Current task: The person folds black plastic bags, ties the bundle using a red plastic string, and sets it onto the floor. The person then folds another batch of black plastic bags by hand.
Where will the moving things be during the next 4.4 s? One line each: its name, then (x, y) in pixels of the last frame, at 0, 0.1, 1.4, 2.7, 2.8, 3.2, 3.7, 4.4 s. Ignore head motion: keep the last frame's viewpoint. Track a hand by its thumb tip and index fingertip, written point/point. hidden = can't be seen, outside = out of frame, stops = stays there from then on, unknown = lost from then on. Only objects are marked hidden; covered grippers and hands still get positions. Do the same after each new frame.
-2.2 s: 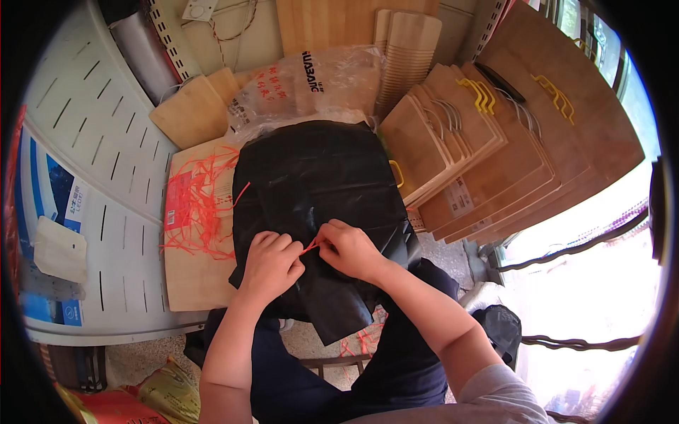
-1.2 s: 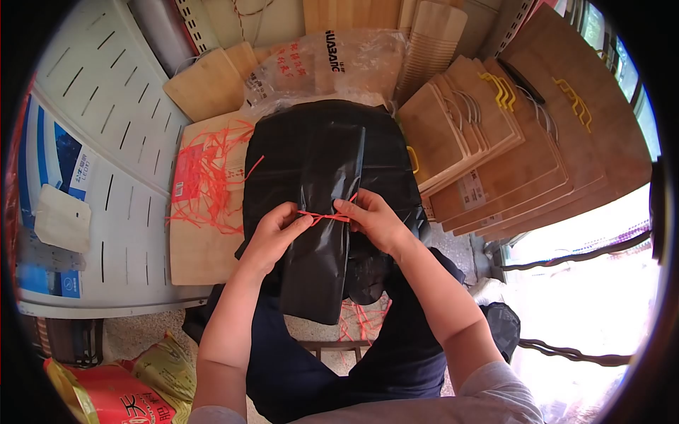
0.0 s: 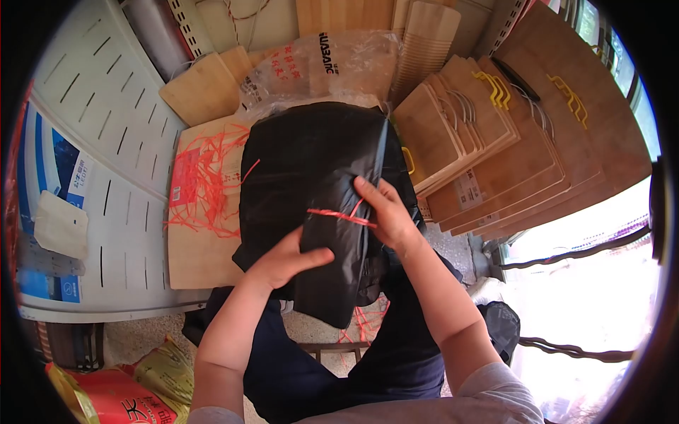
folded black bag bundle tied with red string: (339, 220) (356, 219) (331, 301) (217, 347) (218, 347) (221, 342) (222, 347) (239, 342)
left hand: (331, 249)/(336, 227) (347, 264)/(350, 239) (296, 366)/(283, 338) (238, 361)/(222, 368) (235, 357)/(221, 365) (234, 348)/(222, 357) (219, 353)/(213, 347) (272, 331)/(268, 320)
right hand: (358, 180)/(342, 181) (381, 169)/(363, 168) (440, 163)/(399, 159) (463, 182)/(436, 172) (458, 180)/(432, 172) (440, 177)/(416, 171) stops

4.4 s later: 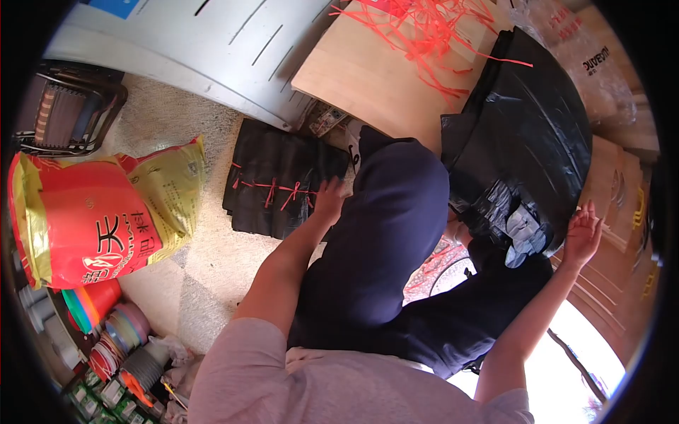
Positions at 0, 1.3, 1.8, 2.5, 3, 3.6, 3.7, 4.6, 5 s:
batch of loose black plastic bags: (523, 143) (523, 143) (526, 148) (551, 176) (546, 157) (536, 134) (541, 138) (531, 143) (520, 130)
left hand: (334, 199)/(340, 186) (433, 140)/(436, 113) (479, 149)/(463, 111) (549, 242)/(585, 215) (581, 236)/(592, 226) (559, 237)/(572, 229) (551, 228)/(567, 218) (570, 144)/(571, 128) (575, 120)/(559, 96)
right hand: (599, 223)/(590, 200) (580, 231)/(576, 226) (569, 253)/(558, 247) (599, 258)/(594, 263) (600, 215)/(567, 191) (595, 172)/(586, 159) (600, 190)/(593, 176) (609, 205)/(604, 194) (539, 221)/(552, 195)

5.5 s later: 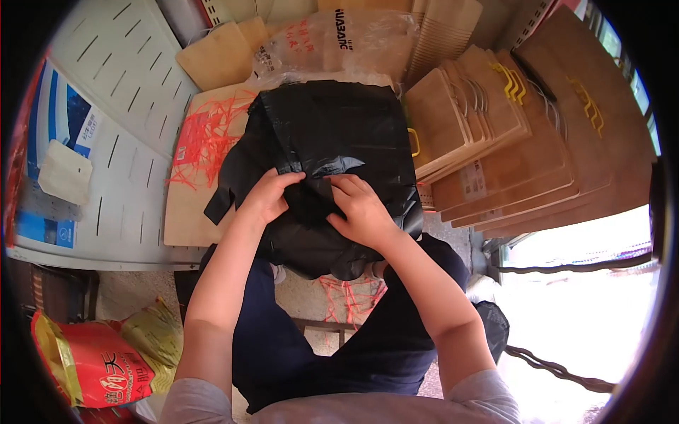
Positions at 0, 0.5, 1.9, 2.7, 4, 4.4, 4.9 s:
batch of loose black plastic bags: (313, 164) (301, 160) (315, 159) (316, 161) (317, 159) (324, 153) (318, 158)
right hand: (337, 214)/(324, 185) (327, 208)/(325, 193) (340, 199)/(344, 193) (335, 222)/(329, 205) (338, 204)/(343, 197) (449, 141)/(444, 146) (333, 209)/(332, 200)

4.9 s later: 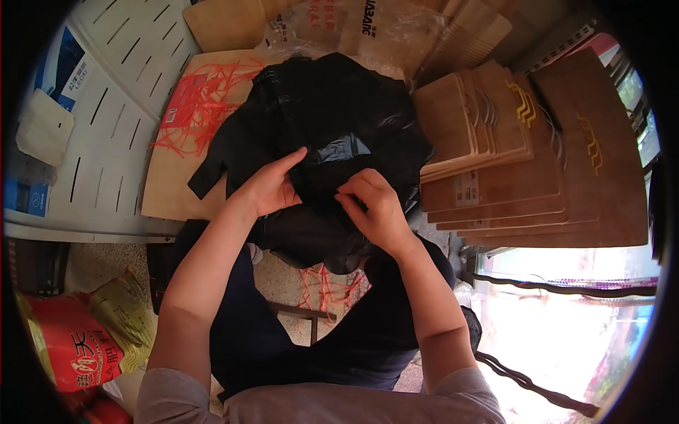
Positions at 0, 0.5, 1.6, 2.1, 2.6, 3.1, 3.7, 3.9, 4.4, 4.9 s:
right hand: (341, 201)/(341, 191) (430, 146)/(428, 149) (459, 145)/(458, 144) (338, 201)/(339, 191) (461, 146)/(456, 145) (339, 200)/(342, 191) (410, 167)/(414, 151) (347, 196)/(347, 179) (460, 148)/(465, 146) (338, 199)/(339, 191)

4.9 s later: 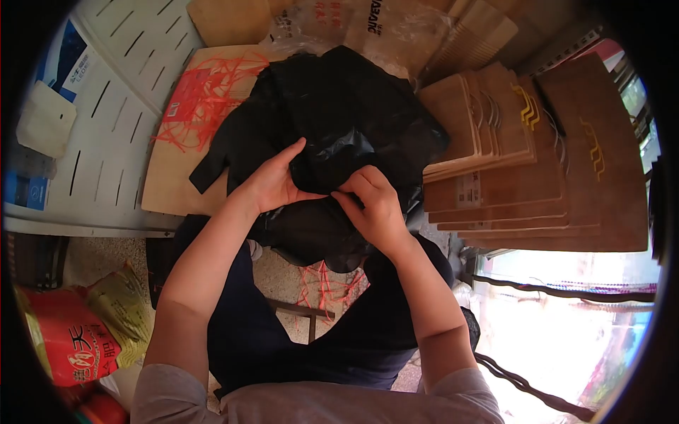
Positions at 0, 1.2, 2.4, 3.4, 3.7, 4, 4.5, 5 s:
right hand: (341, 197)/(343, 188) (352, 188)/(363, 186) (427, 145)/(421, 151) (396, 154)/(394, 159) (411, 158)/(421, 147) (337, 198)/(339, 184) (359, 182)/(369, 175) (403, 164)/(410, 153)

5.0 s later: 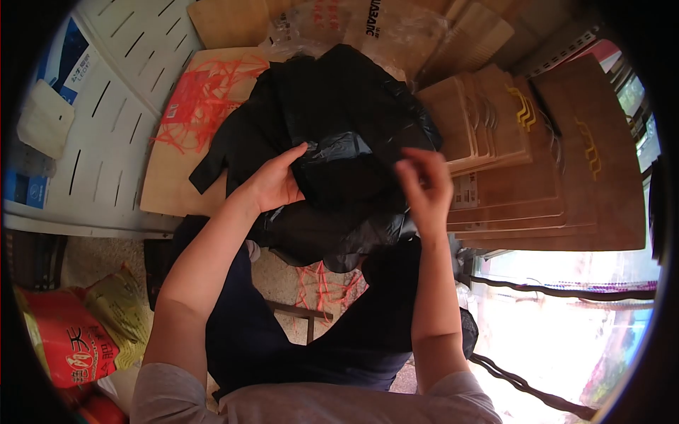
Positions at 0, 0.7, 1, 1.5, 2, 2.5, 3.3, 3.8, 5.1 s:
right hand: (400, 165)/(407, 154) (367, 172)/(367, 173) (446, 153)/(447, 153) (349, 187)/(361, 184) (365, 190)/(369, 176) (354, 180)/(370, 185) (348, 181)/(357, 171) (440, 149)/(444, 145) (448, 149)/(452, 146)

